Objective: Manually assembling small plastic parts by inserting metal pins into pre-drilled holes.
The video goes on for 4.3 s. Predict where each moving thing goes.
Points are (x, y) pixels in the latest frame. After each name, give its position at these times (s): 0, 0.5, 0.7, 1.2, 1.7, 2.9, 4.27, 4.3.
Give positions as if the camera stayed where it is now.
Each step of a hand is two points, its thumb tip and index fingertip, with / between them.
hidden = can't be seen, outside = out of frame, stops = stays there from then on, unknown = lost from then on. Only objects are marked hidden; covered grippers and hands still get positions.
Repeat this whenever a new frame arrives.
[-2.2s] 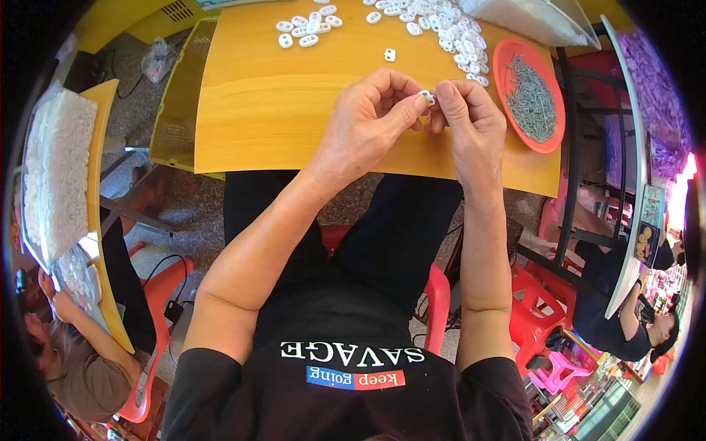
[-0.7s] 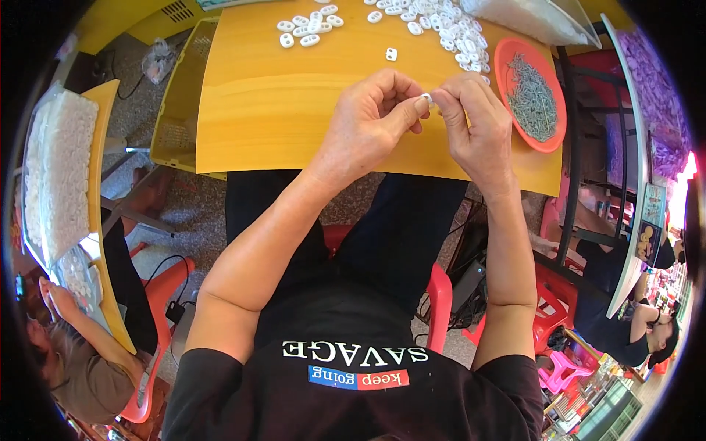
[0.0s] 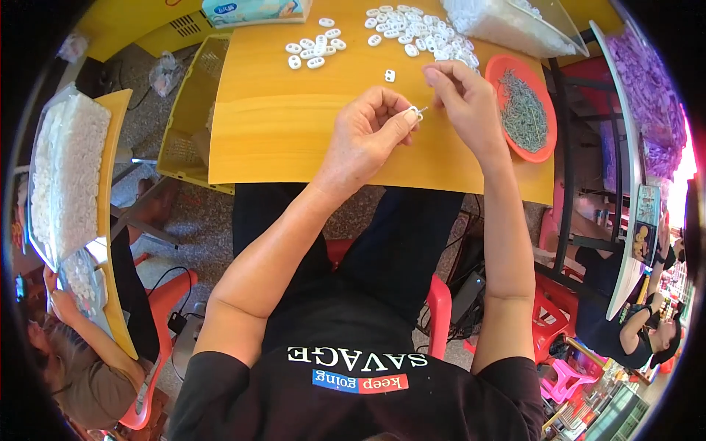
white oval two-hole plastic piece: (415, 114) (415, 114) (417, 115) (414, 109) (416, 111) (414, 110) (386, 120) (385, 120)
white oval two-hole plastic piece: hidden hidden (419, 56) (434, 85) (436, 98) (420, 104) (389, 118) (388, 117)
left hand: (414, 113)/(412, 114) (415, 114)/(413, 115) (416, 114)/(414, 114) (412, 108)/(409, 109) (415, 111)/(413, 111) (415, 111)/(415, 110) (383, 121)/(413, 117) (383, 123)/(412, 120)
right hand: (432, 74)/(428, 75) (410, 52)/(411, 45) (422, 57)/(418, 46) (448, 83)/(433, 72) (448, 99)/(437, 86) (428, 111)/(425, 96) (405, 124)/(414, 69) (402, 125)/(413, 70)

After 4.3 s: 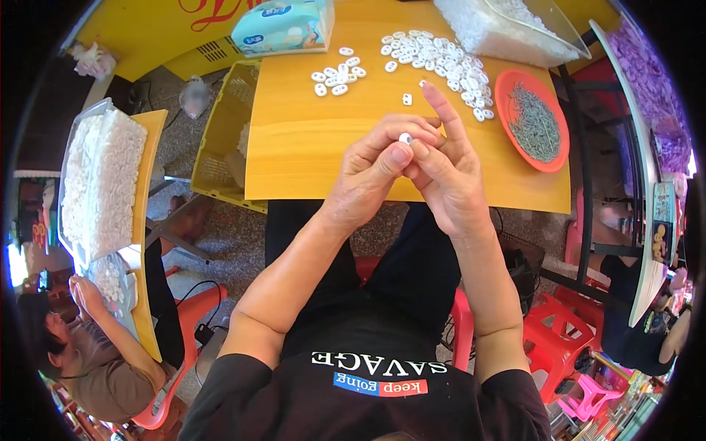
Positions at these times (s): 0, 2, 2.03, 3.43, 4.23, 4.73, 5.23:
white oval two-hole plastic piece: (404, 140) (402, 141) (402, 141) (400, 142) (398, 134) (388, 142) (377, 145)
white oval two-hole plastic piece: (406, 138) (420, 122) (418, 122) (404, 133) (403, 124) (397, 134) (381, 144)
left hand: (402, 143)/(427, 139) (395, 135)/(396, 147) (396, 135)/(397, 147) (393, 138)/(391, 148) (390, 127)/(390, 140) (374, 131)/(422, 121) (373, 155)/(404, 151)
right hand: (418, 144)/(426, 93) (431, 126)/(422, 111) (430, 126)/(422, 112) (414, 143)/(410, 126) (415, 133)/(411, 115) (416, 138)/(425, 92) (395, 157)/(412, 100)

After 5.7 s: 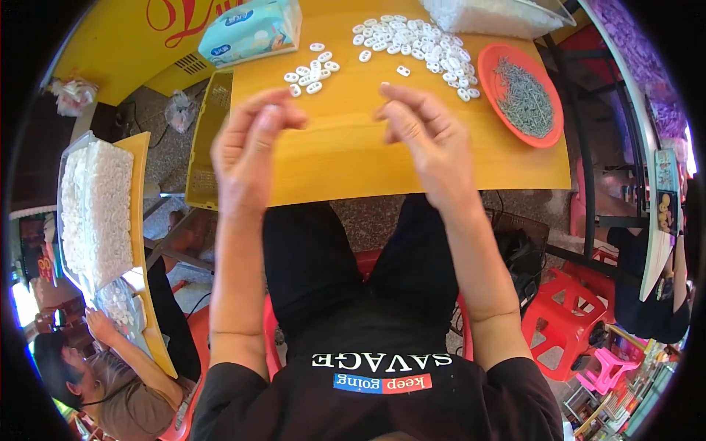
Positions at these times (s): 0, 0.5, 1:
white oval two-hole plastic piece: (404, 71) (404, 68) (405, 94)
left hand: (271, 110)/(287, 91) (205, 133)/(194, 116) (388, 125)/(401, 98)
right hand: (391, 108)/(383, 92) (408, 68)/(410, 66) (415, 97)/(406, 103)

